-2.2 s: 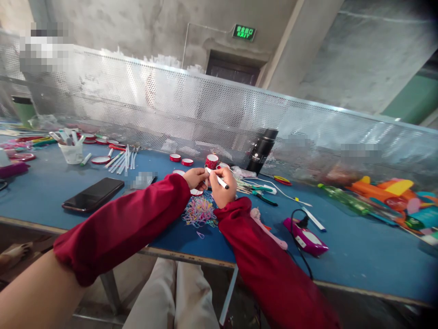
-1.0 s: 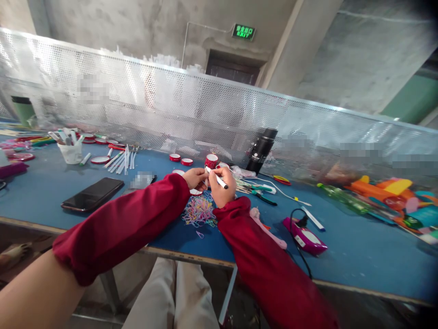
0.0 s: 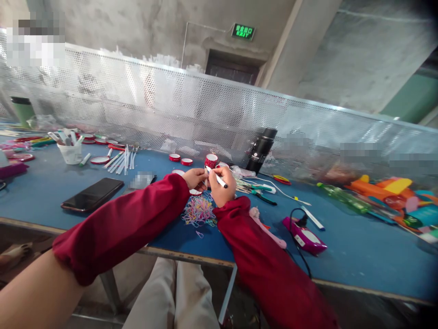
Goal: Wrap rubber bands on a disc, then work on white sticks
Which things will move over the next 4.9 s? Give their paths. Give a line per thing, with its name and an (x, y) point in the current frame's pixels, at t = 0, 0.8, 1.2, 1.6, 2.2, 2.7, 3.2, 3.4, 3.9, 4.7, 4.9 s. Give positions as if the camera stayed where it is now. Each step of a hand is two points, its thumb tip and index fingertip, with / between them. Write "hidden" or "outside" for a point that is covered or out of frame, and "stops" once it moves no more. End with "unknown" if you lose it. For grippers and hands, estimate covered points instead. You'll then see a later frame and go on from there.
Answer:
right hand: (212, 171)/(212, 174) (212, 172)/(212, 174) (212, 171)/(213, 174) (212, 171)/(212, 174) (212, 172)/(212, 175) (213, 170)/(214, 171) (216, 170)/(211, 167) (217, 170)/(213, 165) stops

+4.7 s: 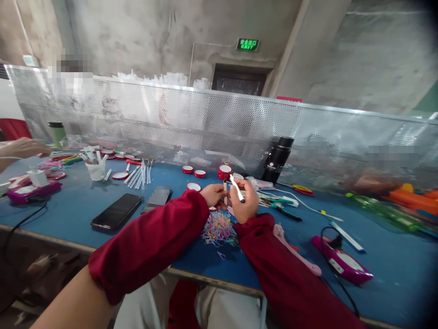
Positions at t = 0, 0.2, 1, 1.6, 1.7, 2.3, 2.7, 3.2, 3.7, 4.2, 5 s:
left hand: (231, 193)/(232, 196) (229, 193)/(231, 196) (229, 194)/(228, 198) (228, 194)/(226, 199) stops
right hand: (232, 187)/(233, 181) (233, 187)/(233, 181) (236, 188)/(233, 185) (236, 189)/(236, 192) stops

